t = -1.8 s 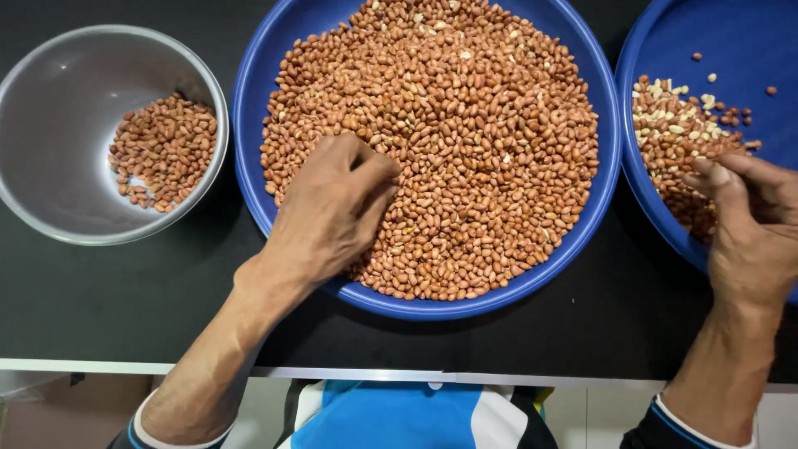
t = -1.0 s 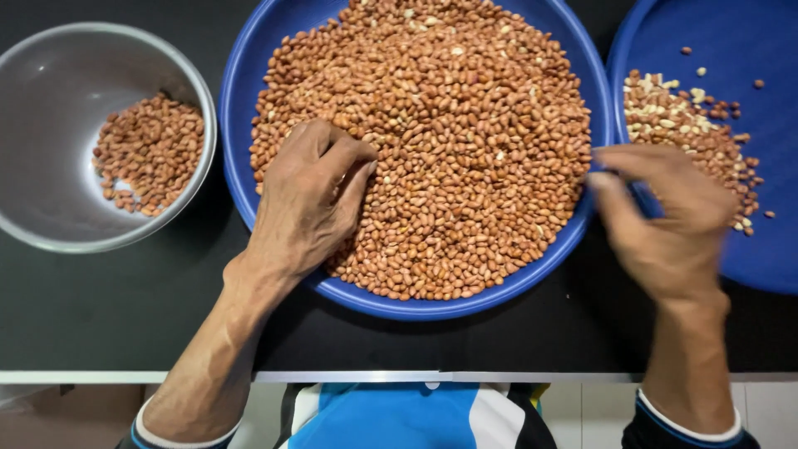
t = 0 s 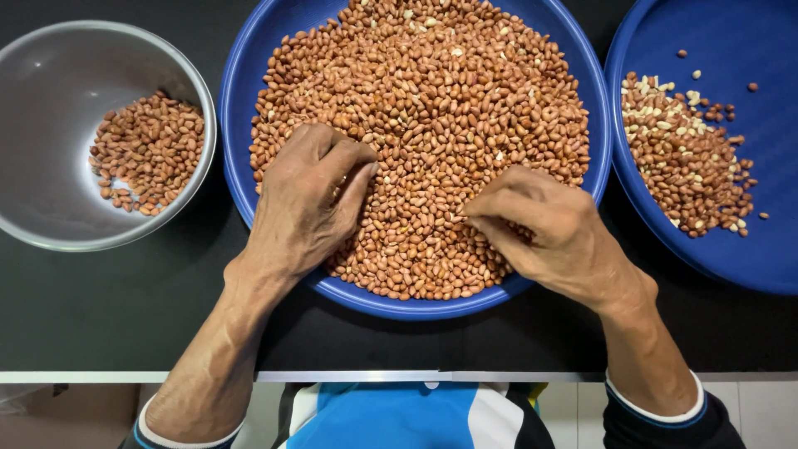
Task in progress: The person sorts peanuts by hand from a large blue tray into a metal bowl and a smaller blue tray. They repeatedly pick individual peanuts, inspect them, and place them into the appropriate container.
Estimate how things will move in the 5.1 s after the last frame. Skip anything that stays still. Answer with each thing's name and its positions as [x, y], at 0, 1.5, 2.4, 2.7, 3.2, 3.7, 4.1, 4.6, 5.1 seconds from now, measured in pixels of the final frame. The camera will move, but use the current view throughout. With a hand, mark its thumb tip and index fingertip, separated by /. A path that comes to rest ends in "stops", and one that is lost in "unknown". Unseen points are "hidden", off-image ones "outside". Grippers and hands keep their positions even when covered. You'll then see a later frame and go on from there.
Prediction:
left hand: [369, 165]/[371, 159] [374, 168]/[374, 166] [355, 156]/[359, 149] [357, 152]/[359, 149] [355, 150]/[358, 152] [354, 151]/[358, 156] [360, 153]/[363, 158] [372, 168]/[376, 163] [363, 163]/[368, 162]
right hand: [470, 220]/[469, 214] [587, 180]/[589, 153] [433, 196]/[422, 139] [501, 173]/[495, 151] [466, 212]/[455, 189] [489, 206]/[492, 204] [464, 233]/[470, 245] [509, 225]/[508, 220] [679, 152]/[692, 142]

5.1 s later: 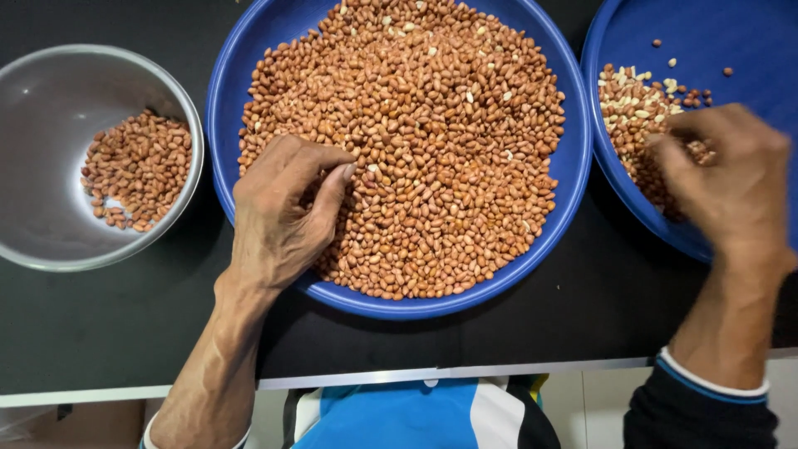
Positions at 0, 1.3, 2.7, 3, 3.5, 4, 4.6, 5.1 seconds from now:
left hand: [345, 164]/[349, 162] [426, 231]/[432, 229] [129, 153]/[127, 132] [270, 193]/[276, 178] [336, 195]/[333, 194] stops
right hand: [656, 136]/[669, 126] [468, 226]/[465, 214] [467, 217]/[469, 208] [466, 217]/[463, 215] [477, 232]/[470, 219] [414, 225]/[402, 212] [494, 226]/[488, 218] [690, 131]/[700, 118]

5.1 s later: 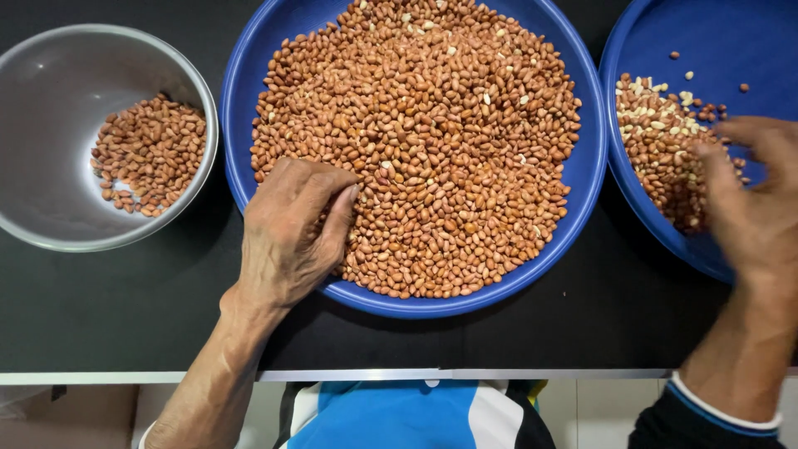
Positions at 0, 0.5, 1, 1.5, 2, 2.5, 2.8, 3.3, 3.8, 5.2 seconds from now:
left hand: [351, 186]/[353, 186] [349, 184]/[349, 182] [344, 183]/[347, 185] [384, 181]/[380, 182] [344, 169]/[353, 159] [251, 159]/[260, 156] [118, 144]/[110, 117] [394, 216]/[396, 199] [375, 204]/[379, 200] [210, 167]/[209, 162]
right hand: [706, 143]/[717, 130] [426, 216]/[411, 220] [443, 212]/[448, 210] [436, 215]/[432, 204] [432, 218]/[425, 205] [517, 196]/[516, 177] [730, 144]/[742, 122] [430, 252]/[430, 237] [445, 241]/[444, 242] [741, 165]/[739, 152]

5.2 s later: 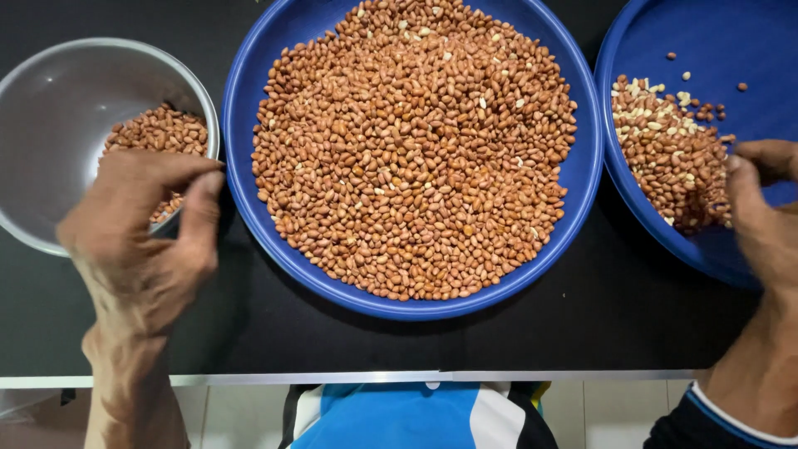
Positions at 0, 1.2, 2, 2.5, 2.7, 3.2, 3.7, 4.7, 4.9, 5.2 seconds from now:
left hand: [212, 171]/[211, 166] [399, 274]/[395, 284] [301, 220]/[307, 215] [72, 128]/[72, 120] [147, 147]/[149, 139] [408, 242]/[404, 236] [384, 235]/[388, 227] [329, 222]/[327, 210] [258, 187]/[248, 180] [313, 223]/[314, 213]
right hand: [740, 162]/[738, 150] [492, 230]/[496, 224] [478, 232]/[479, 228] [492, 222]/[494, 212] [482, 216]/[478, 196] [456, 238]/[456, 227] [407, 244]/[419, 251] [782, 168]/[768, 166] [721, 173]/[737, 154] [527, 233]/[526, 213]

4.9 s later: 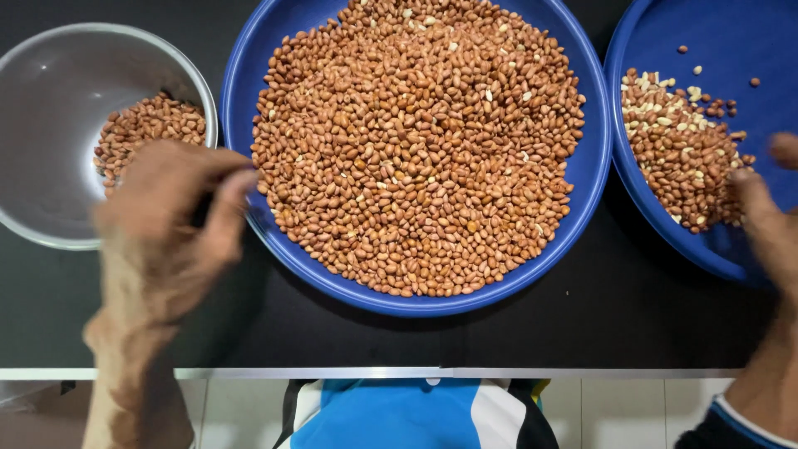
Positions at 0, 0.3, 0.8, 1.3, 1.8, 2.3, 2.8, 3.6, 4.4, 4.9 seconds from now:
left hand: [257, 177]/[246, 169] [313, 214]/[314, 204] [432, 253]/[415, 262] [383, 228]/[385, 220] [369, 216]/[371, 212] [367, 213]/[369, 209] [378, 222]/[380, 219] [378, 166]/[375, 164] [355, 152]/[360, 156] [355, 156]/[363, 160]
right hand: [728, 167]/[746, 148] [530, 226]/[530, 206] [487, 238]/[481, 226] [471, 266]/[475, 261] [461, 261]/[453, 252] [464, 253]/[473, 251] [503, 224]/[503, 211] [510, 204]/[508, 194] [706, 157]/[707, 147] [623, 201]/[617, 180]

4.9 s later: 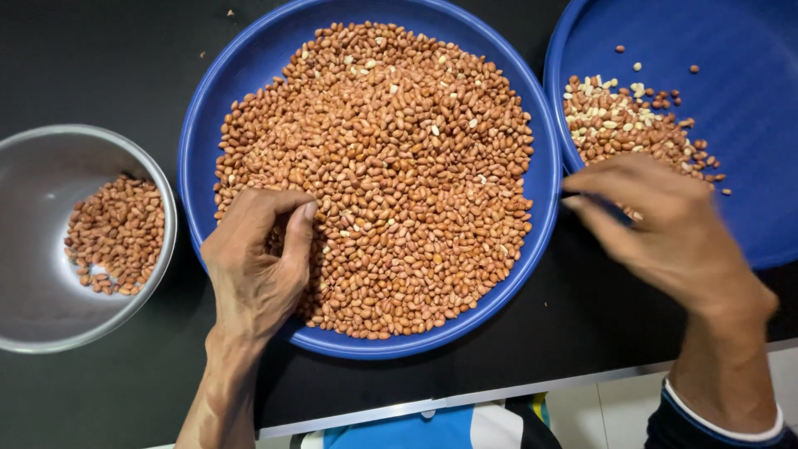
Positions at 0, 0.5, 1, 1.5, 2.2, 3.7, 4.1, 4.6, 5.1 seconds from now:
left hand: [302, 205]/[311, 207] [292, 207]/[286, 197] [297, 212]/[271, 195] [368, 170]/[331, 164] [370, 231]/[375, 200] [313, 226]/[319, 222] stops
right hand: [572, 204]/[563, 185] [499, 220]/[478, 202] [457, 205]/[446, 176] [412, 173]/[411, 160] [449, 213]/[425, 200] [475, 251]/[469, 233] [461, 273]/[451, 254] [501, 246]/[499, 241] [677, 150]/[676, 147]

